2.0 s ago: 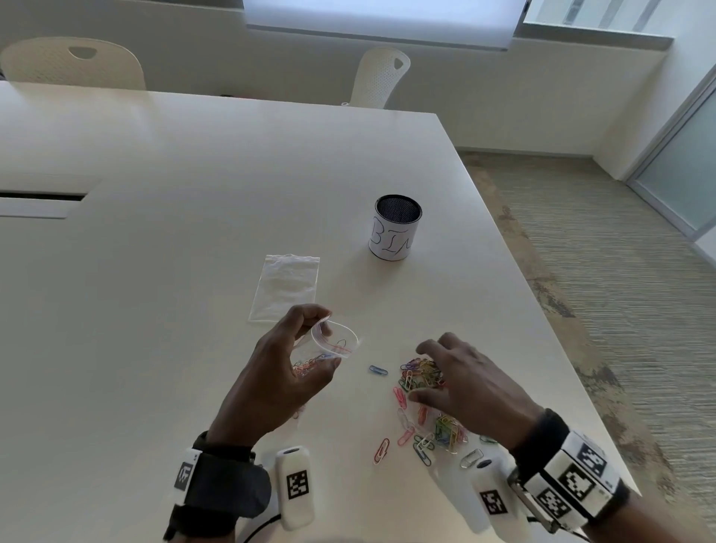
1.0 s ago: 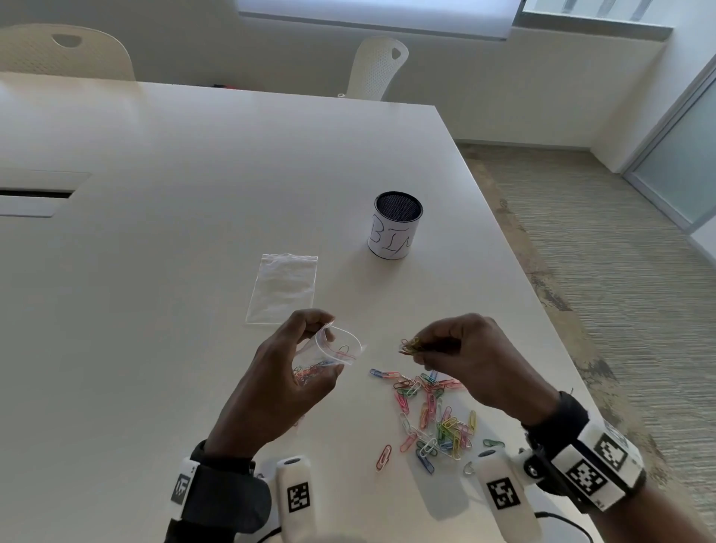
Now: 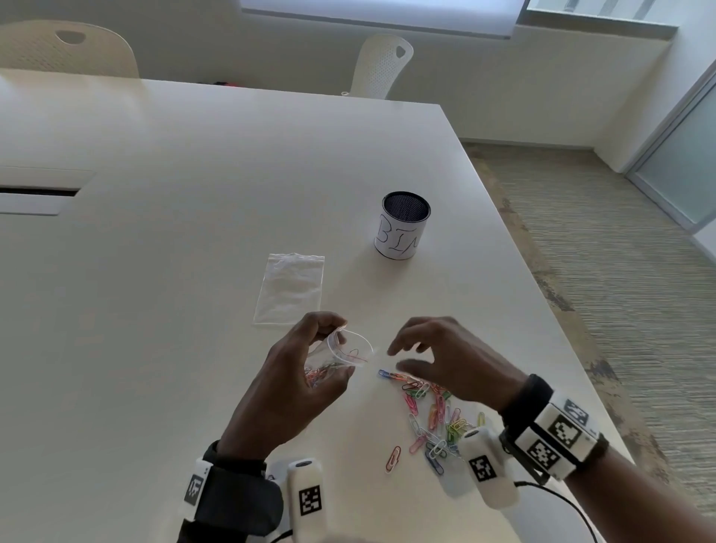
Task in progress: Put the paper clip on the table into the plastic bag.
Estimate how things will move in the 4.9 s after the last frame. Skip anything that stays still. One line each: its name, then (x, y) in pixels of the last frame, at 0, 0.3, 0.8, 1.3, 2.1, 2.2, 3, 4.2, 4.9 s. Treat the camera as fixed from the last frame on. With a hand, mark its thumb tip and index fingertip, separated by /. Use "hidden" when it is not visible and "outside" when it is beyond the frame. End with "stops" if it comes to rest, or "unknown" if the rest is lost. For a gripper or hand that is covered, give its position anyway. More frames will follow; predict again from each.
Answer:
bunch of colored paper clips: (434, 419) (440, 431) (445, 425) (458, 441) (458, 441) (458, 441) (441, 440) (435, 419) (443, 428)
right hand: (396, 367)/(389, 356) (397, 394)/(399, 392) (424, 386)/(420, 357) (345, 390)/(343, 372) (385, 338)/(383, 334) (426, 335)/(424, 324) (420, 398)/(417, 411) (375, 335)/(362, 334) (423, 450)/(408, 406)

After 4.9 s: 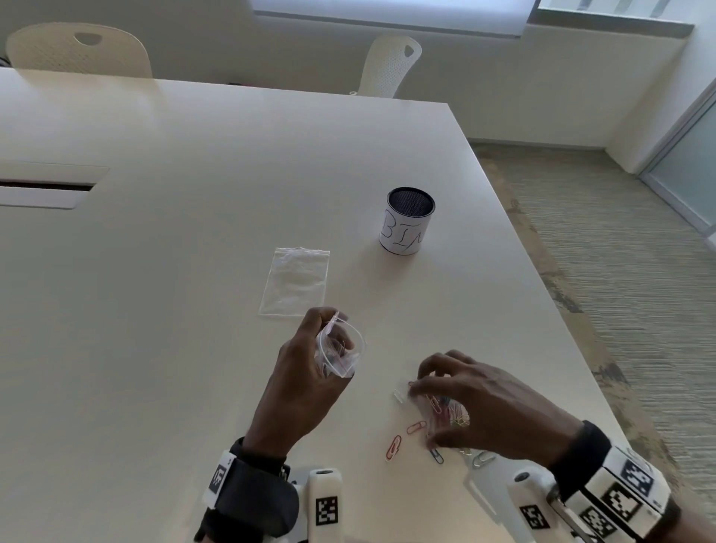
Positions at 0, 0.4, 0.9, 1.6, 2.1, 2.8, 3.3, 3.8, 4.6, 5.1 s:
bunch of colored paper clips: (443, 416) (449, 416) (447, 417) (449, 416) (451, 415) (451, 415) (444, 406) (419, 407) (421, 415) (421, 415)
right hand: (423, 438)/(409, 396) (435, 433)/(417, 399) (429, 385)/(420, 385) (348, 334)/(342, 329) (410, 326)/(410, 322) (481, 418)/(477, 392) (450, 428)/(455, 398) (418, 419)/(412, 396) (416, 351)/(411, 340) (348, 345)/(333, 343)

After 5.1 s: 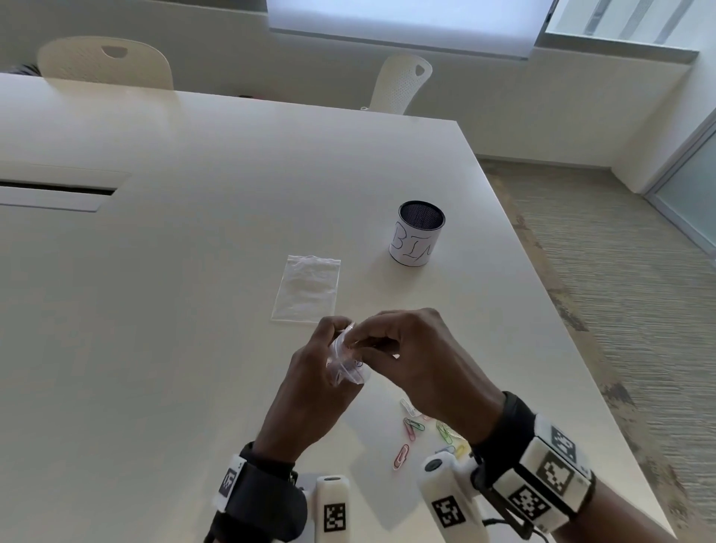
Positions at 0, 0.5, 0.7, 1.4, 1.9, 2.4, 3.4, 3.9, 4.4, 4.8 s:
bunch of colored paper clips: (428, 427) (428, 427) (436, 419) (444, 423) (455, 417) (458, 430) (442, 417) (436, 413) (460, 438) (460, 438)
red paper clip: (402, 456) (402, 456) (402, 456) (402, 456) (402, 456) (402, 456) (412, 450) (432, 422) hidden hidden
right hand: (361, 352)/(347, 349) (414, 397)/(404, 373) (413, 426)/(408, 412) (436, 420)/(430, 423) (446, 396)/(440, 399) (370, 349)/(364, 344) (415, 454)/(416, 456) (421, 437)/(424, 398) (447, 395)/(453, 397) (438, 385)/(441, 387)

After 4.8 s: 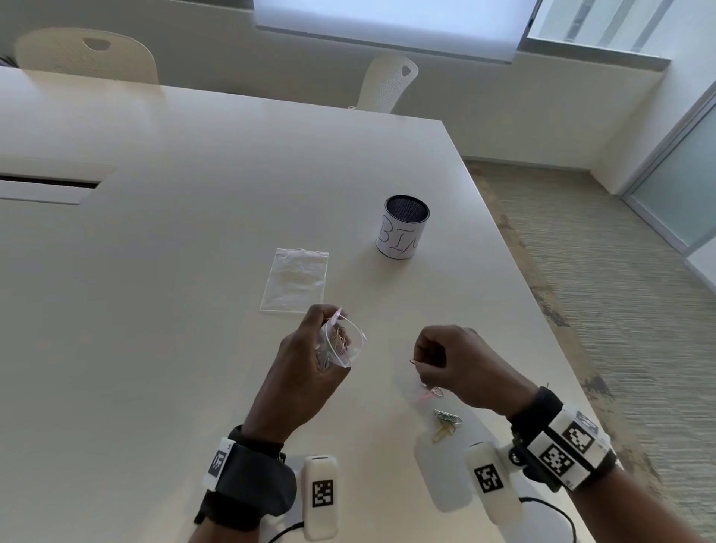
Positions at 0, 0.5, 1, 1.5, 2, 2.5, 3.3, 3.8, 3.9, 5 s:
bunch of colored paper clips: (443, 419) (443, 419) (443, 419) (439, 414) (437, 389) (355, 339) (351, 343) stops
right hand: (423, 369)/(426, 370) (358, 326)/(351, 321) (422, 390)/(410, 370) (434, 413)/(433, 418) (435, 382)/(433, 386) (362, 336)/(356, 335) (443, 374)/(451, 373) (432, 394)/(437, 394) (435, 392)/(436, 394) (423, 368)/(420, 353)

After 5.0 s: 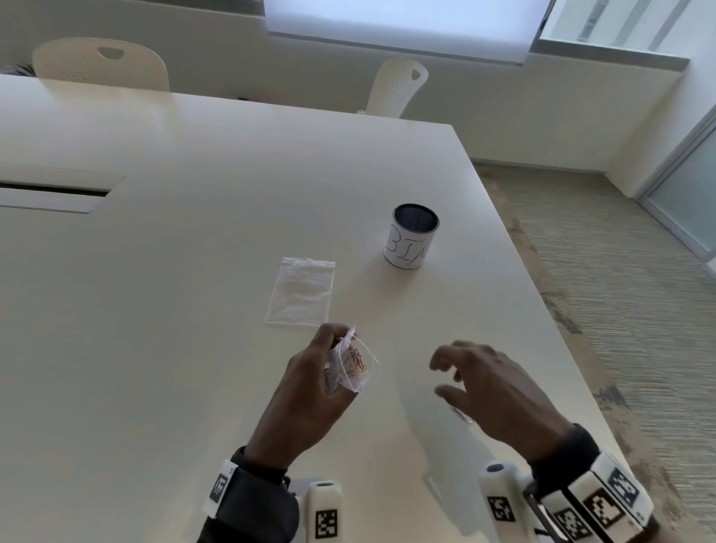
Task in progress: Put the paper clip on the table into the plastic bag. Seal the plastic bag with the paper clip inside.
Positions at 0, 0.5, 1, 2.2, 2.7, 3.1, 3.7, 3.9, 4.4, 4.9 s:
clear zip plastic bag: (350, 362) (350, 362) (350, 363) (350, 358) (372, 375) (390, 364) (393, 378) stops
bunch of colored paper clips: (354, 362) (354, 362) (354, 363) hidden (369, 391) (387, 378) (392, 393) stops
left hand: (357, 381)/(356, 341) (354, 384)/(355, 342) (357, 383)/(356, 341) (374, 380)/(351, 326) (357, 354)/(359, 345) (372, 363)/(363, 359) (399, 367)/(393, 337) (402, 352)/(402, 345) (394, 346)/(397, 341) (399, 345)/(400, 349)
right hand: (431, 386)/(428, 370) (455, 404)/(453, 402) (434, 379)/(434, 381) (371, 364)/(365, 366) (409, 358)/(405, 362) (428, 364)/(436, 360) (431, 356)/(440, 360) (425, 349)/(430, 343) (420, 346)/(426, 351) (415, 344)/(423, 348)

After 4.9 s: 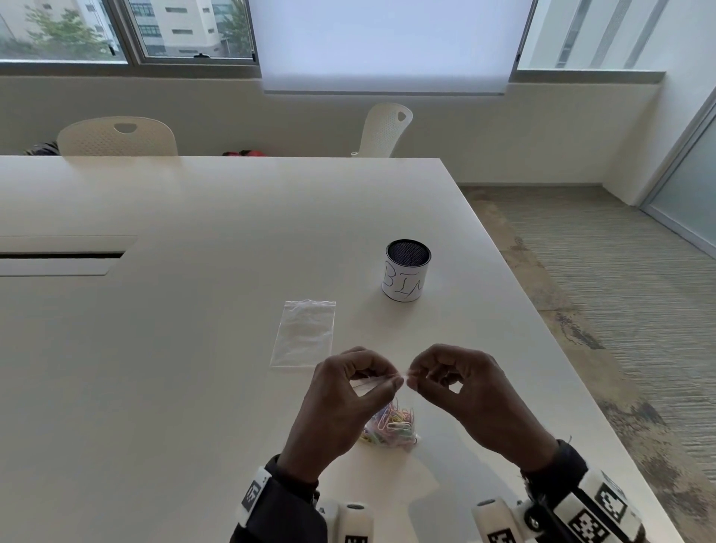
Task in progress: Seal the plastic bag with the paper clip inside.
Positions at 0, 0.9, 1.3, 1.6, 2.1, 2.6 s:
left hand: (397, 382)/(397, 386) (386, 381)/(386, 383) (388, 390)/(389, 386) (385, 389)/(384, 386) (386, 383)/(399, 378) (363, 346)/(371, 348)
right hand: (412, 379)/(419, 384) (413, 374)/(416, 382) (403, 383)/(406, 389) (401, 385)/(407, 389) (399, 411)/(397, 367) (373, 426)/(373, 408)

